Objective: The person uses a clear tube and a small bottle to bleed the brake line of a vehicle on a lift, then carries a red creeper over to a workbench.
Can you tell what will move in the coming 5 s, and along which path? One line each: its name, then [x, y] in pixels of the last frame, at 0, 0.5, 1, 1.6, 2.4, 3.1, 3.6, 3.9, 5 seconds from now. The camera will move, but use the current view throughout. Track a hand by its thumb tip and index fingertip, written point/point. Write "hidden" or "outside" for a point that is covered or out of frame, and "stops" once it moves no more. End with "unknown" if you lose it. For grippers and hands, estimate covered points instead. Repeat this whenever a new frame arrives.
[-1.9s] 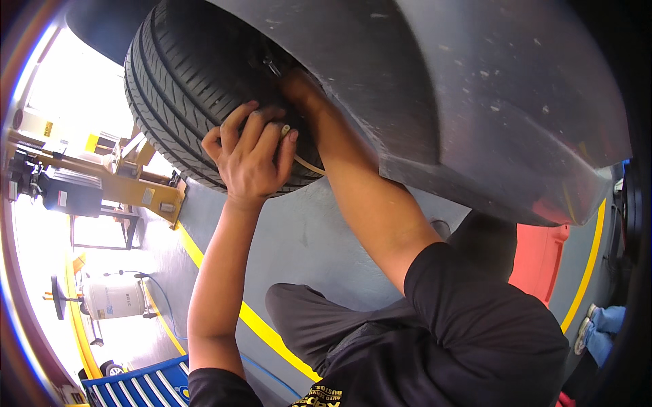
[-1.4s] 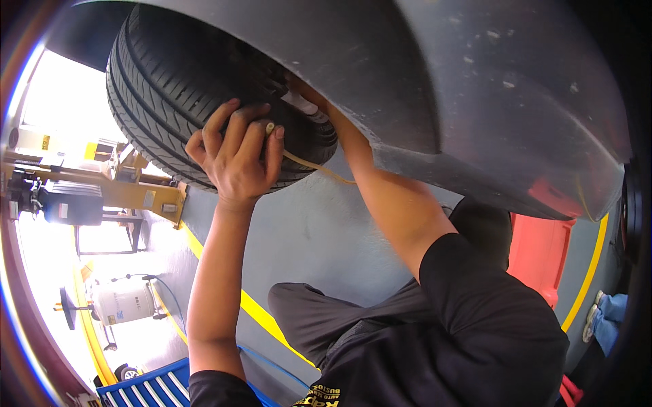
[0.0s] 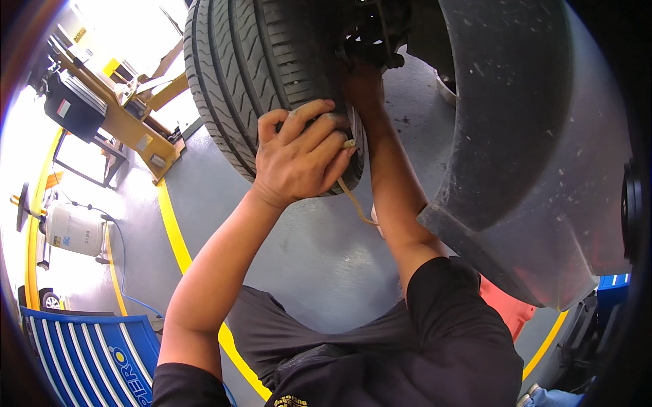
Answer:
translucent yellowish bleeder tube: [354, 202] [354, 201] [353, 201] [358, 202] [355, 201] [356, 202] [352, 213] [344, 214] [351, 220]
small metal wrench: hidden [353, 53] [353, 57] hidden hidden [383, 102] [398, 171] [394, 174] hidden
left hand: [344, 144]/[335, 145] [343, 144]/[337, 145] [340, 144]/[333, 145] [345, 143]/[338, 145] [343, 143]/[336, 145] [352, 142]/[342, 140] [352, 164]/[354, 154] [343, 177]/[345, 166] [340, 189]/[344, 177]
right hand: [341, 59]/[347, 54] [341, 64]/[342, 63] [343, 63]/[343, 58] [344, 61]/[346, 55] [346, 58]/[346, 54] [364, 93]/[360, 99] [359, 154]/[352, 171] [351, 171]/[350, 197] [366, 105]/[368, 91]

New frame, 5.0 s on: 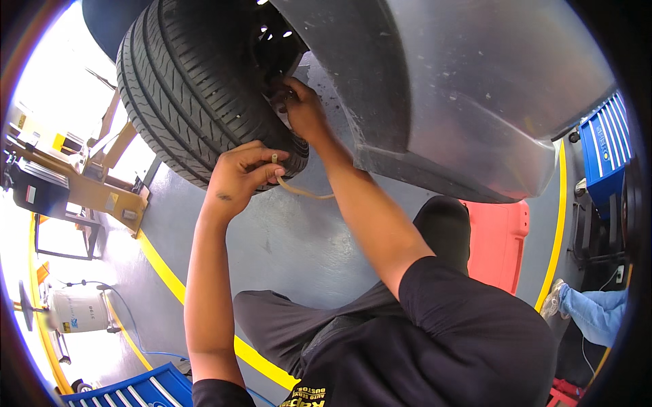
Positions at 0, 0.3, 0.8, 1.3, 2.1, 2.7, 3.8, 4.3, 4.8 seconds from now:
right hand: [287, 93]/[286, 80] [279, 85]/[271, 73] [285, 75]/[283, 66] [282, 70]/[282, 62] [247, 47]/[261, 51] [251, 64]/[252, 53] [244, 45]/[250, 43] [240, 44]/[251, 42] [239, 45]/[247, 40]

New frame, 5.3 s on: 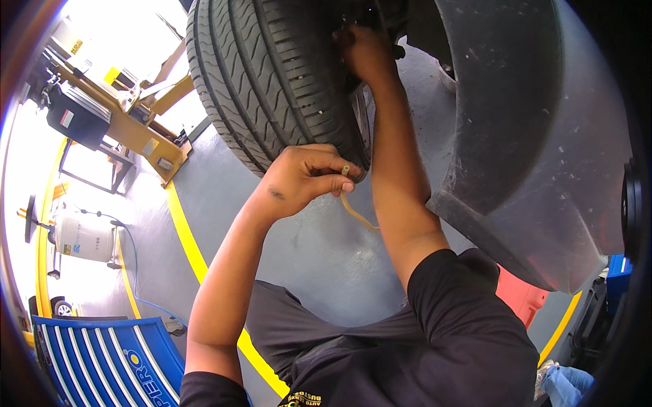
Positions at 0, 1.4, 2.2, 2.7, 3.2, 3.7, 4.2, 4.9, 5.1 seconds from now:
translucent yellowish bleeder tube: [354, 213] [375, 186] [377, 131] [373, 134] [364, 136] [372, 135] stops
left hand: [351, 187]/[354, 174] [362, 142]/[356, 134] outside outside outside outside outside outside outside
right hand: [333, 31]/[338, 32] [365, 134]/[355, 132] [355, 57]/[357, 53] [356, 57]/[358, 52] [348, 55]/[349, 49] [354, 59]/[355, 52] [351, 57]/[352, 52] [344, 56]/[347, 47] [334, 48]/[338, 39]

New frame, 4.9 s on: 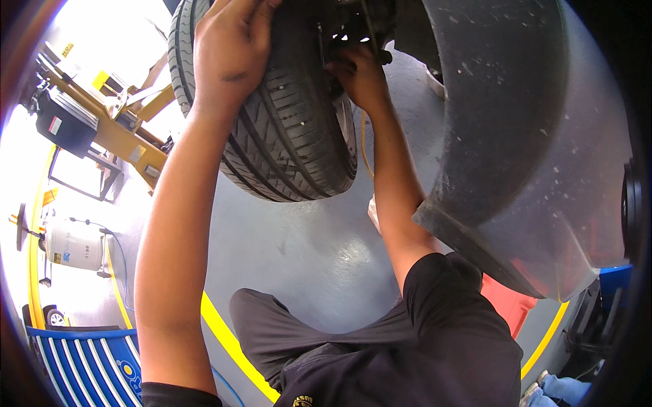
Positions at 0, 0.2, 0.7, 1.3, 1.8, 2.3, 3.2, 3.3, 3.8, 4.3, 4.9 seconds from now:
right hand: [331, 61]/[335, 51] [321, 53]/[326, 44] [322, 49]/[325, 44] [326, 48]/[328, 42] [324, 50]/[327, 44] [323, 50]/[325, 41] [321, 43]/[324, 28] [322, 41]/[327, 27] [321, 41]/[323, 29] [320, 40]/[323, 29] [325, 39]/[327, 32]

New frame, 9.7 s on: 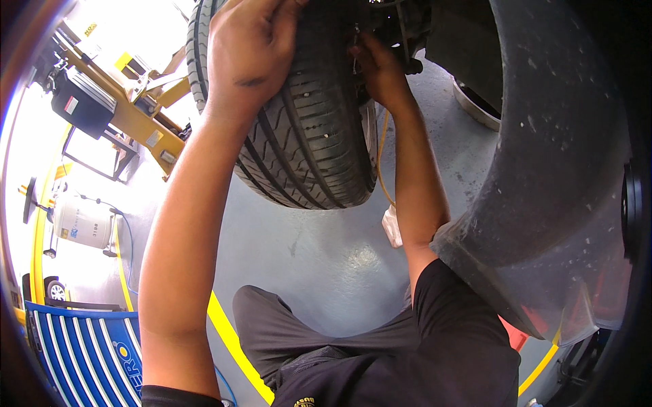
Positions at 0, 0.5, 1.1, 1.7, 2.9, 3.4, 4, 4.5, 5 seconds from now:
small metal wrench: [356, 49] [352, 49] [353, 50] hidden hidden hidden hidden [366, 135] [366, 135]
right hand: [353, 49]/[357, 36] [350, 49]/[353, 34] [352, 49]/[355, 35] [359, 28]/[361, 25] [374, 109]/[378, 93] [382, 114]/[382, 107] [431, 176]/[427, 184] [385, 257]/[397, 259] [361, 310]/[361, 294]

